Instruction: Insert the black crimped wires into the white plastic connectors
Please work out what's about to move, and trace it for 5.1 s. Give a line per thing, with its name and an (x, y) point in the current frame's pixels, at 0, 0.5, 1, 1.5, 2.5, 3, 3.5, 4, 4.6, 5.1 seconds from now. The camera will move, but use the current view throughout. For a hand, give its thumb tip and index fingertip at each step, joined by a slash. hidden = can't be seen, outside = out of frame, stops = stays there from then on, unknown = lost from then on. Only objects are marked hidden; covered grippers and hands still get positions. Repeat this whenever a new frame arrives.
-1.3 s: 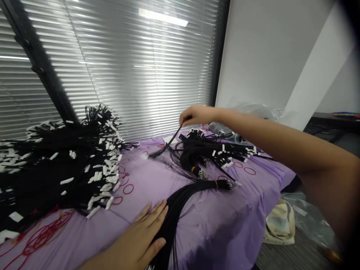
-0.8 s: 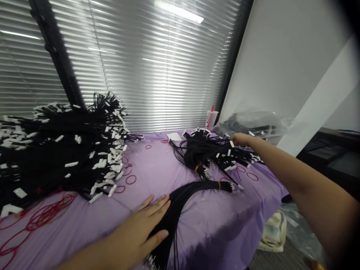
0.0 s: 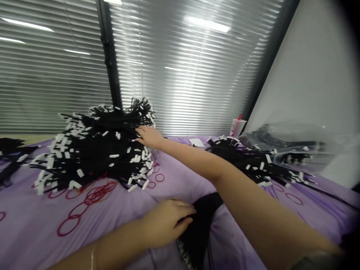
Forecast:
black wire harness with white connector: hidden (140, 119) (183, 156) (192, 160) (196, 180) (185, 181) (186, 182) (187, 183) (186, 185) (185, 187)
few black crimped wires: hidden hidden hidden hidden (186, 205) (188, 189) (190, 186) (190, 187) (189, 189) (189, 190)
left hand: (192, 220)/(202, 214) (189, 220)/(198, 212) (177, 186)/(179, 172) (170, 171)/(170, 175) (181, 189)/(182, 190) (183, 190)/(184, 190) (183, 190)/(185, 192) (185, 191)/(186, 194) (184, 193)/(186, 198) (185, 195)/(186, 199)
right hand: (137, 138)/(137, 130) (138, 122)/(139, 120) (216, 140)/(215, 140) (223, 157)/(221, 139) (190, 205)/(187, 207) (192, 190)/(190, 193) (194, 187)/(194, 190) (195, 187)/(195, 192) (193, 189)/(192, 193) (193, 190)/(192, 195)

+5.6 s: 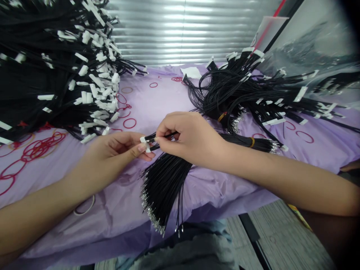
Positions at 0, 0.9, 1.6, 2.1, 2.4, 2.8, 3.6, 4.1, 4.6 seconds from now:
left hand: (149, 147)/(151, 153) (150, 148)/(152, 151) (152, 147)/(153, 150) (152, 147)/(153, 153) (150, 150)/(153, 153) (152, 145)/(155, 148) (153, 148)/(156, 147) (150, 147)/(150, 147) (149, 144)/(146, 142)
right hand: (159, 139)/(161, 144) (157, 139)/(158, 146) (160, 138)/(161, 143) (159, 139)/(161, 145) (155, 143)/(159, 150) (156, 140)/(158, 145) (154, 138)/(155, 141) (156, 140)/(155, 144) (153, 138)/(151, 143)

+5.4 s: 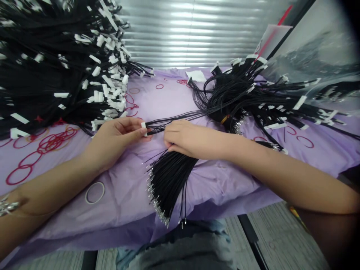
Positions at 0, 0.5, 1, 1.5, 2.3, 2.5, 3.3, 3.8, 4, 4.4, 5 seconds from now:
black wire harness with white connector: (174, 119) (174, 120) (176, 120) (154, 124) (158, 126) (157, 126) (157, 129) (156, 132) (156, 133) (157, 130) (171, 122)
few black crimped wires: hidden (158, 161) (154, 158) (153, 139) (162, 133) (162, 133) (161, 135) (158, 139) (157, 141) (160, 138) hidden
left hand: (151, 131)/(146, 127) (150, 130)/(146, 127) (149, 130)/(147, 127) (151, 133)/(150, 129) (154, 136)/(155, 132) (154, 136)/(155, 131) (155, 137)/(156, 131) (156, 139)/(155, 136) (156, 140)/(155, 137) (155, 136)/(154, 133) (147, 130)/(145, 129)
right hand: (167, 149)/(169, 149) (162, 162)/(164, 162) (160, 154)/(161, 156) (161, 139)/(162, 143) (167, 131)/(169, 136) (166, 132)/(168, 137) (166, 135)/(167, 140) (163, 137)/(162, 141) (161, 139)/(161, 144) (163, 135)/(161, 134) (167, 158)/(167, 160)

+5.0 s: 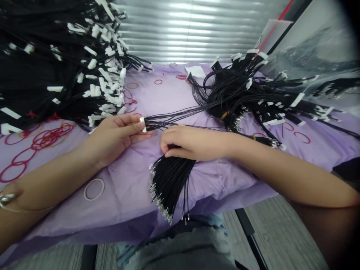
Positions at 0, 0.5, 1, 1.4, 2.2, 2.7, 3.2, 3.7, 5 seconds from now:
black wire harness with white connector: (172, 117) (159, 119) (159, 120) (159, 121) (158, 122) (158, 122) (156, 125) (155, 133) (158, 119)
few black crimped wires: (162, 157) (159, 134) (164, 129) (164, 131) (178, 132) (177, 130) (161, 133) (158, 137) hidden
left hand: (147, 125)/(145, 124) (149, 127)/(149, 123) (151, 128)/(151, 123) (152, 129)/(152, 124) (153, 128)/(152, 124) (153, 129)/(153, 123) (155, 132)/(155, 128) (158, 138)/(154, 132) (148, 127)/(147, 116)
right hand: (167, 153)/(168, 156) (167, 135)/(166, 138) (169, 131)/(171, 134) (172, 132)/(172, 135) (172, 135)/(173, 140) (170, 133)/(172, 137) (166, 135)/(166, 138) (161, 136)/(162, 142) (171, 127)/(168, 126)

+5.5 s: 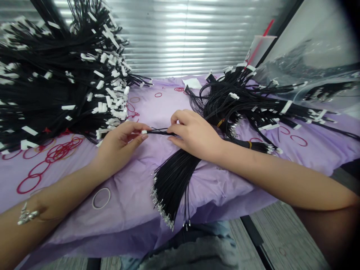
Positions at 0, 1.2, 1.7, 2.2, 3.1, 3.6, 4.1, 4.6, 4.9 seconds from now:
black wire harness with white connector: (159, 131) (165, 133) (159, 133) (152, 134) (156, 138) (156, 137) (157, 138) (157, 141) (157, 143)
few black crimped wires: hidden (165, 167) (159, 161) (155, 151) (163, 141) (162, 140) (163, 141) (162, 142) (161, 144)
left hand: (148, 135)/(150, 130) (148, 132)/(147, 130) (148, 134)/(147, 131) (148, 136)/(150, 134) (152, 141)/(154, 140) (151, 141)/(154, 140) (153, 142)/(155, 142) (155, 146)/(158, 145) (155, 147)/(159, 146)
right hand: (170, 137)/(170, 134) (169, 169)/(166, 169) (166, 158)/(165, 159) (161, 150)/(162, 154) (169, 140)/(170, 143) (169, 140)/(170, 144) (169, 140)/(170, 144) (168, 140)/(169, 145) (168, 142)/(168, 148)

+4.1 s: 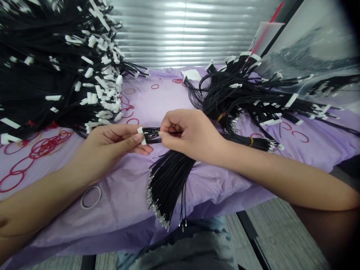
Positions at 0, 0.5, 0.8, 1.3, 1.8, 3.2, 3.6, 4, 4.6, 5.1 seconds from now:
black wire harness with white connector: (151, 133) (151, 136) (151, 138) (151, 138) (151, 144) (163, 130) (150, 132) (152, 134) (152, 135) (152, 138)
few black crimped wires: (157, 136) (157, 138) (156, 139) (156, 139) (155, 145) hidden hidden hidden hidden hidden
few black crimped wires: hidden hidden hidden hidden hidden (161, 164) (151, 143) (160, 135) (159, 137) (158, 140)
left hand: (147, 137)/(149, 137) (149, 142)/(153, 140) (149, 143)/(154, 142) (150, 145)/(155, 144) (146, 148)/(152, 150) (141, 130)/(144, 134) (144, 133)/(148, 136) (144, 136)/(152, 136) (146, 138)/(151, 140) (146, 140)/(150, 144)
right hand: (164, 135)/(165, 139) (163, 135)/(164, 140) (163, 138)/(164, 143) (161, 138)/(163, 145) (157, 144)/(160, 148) (165, 161)/(167, 165) (160, 144)/(159, 147) (165, 135)/(166, 139) (163, 136)/(165, 140) (162, 140)/(163, 143)

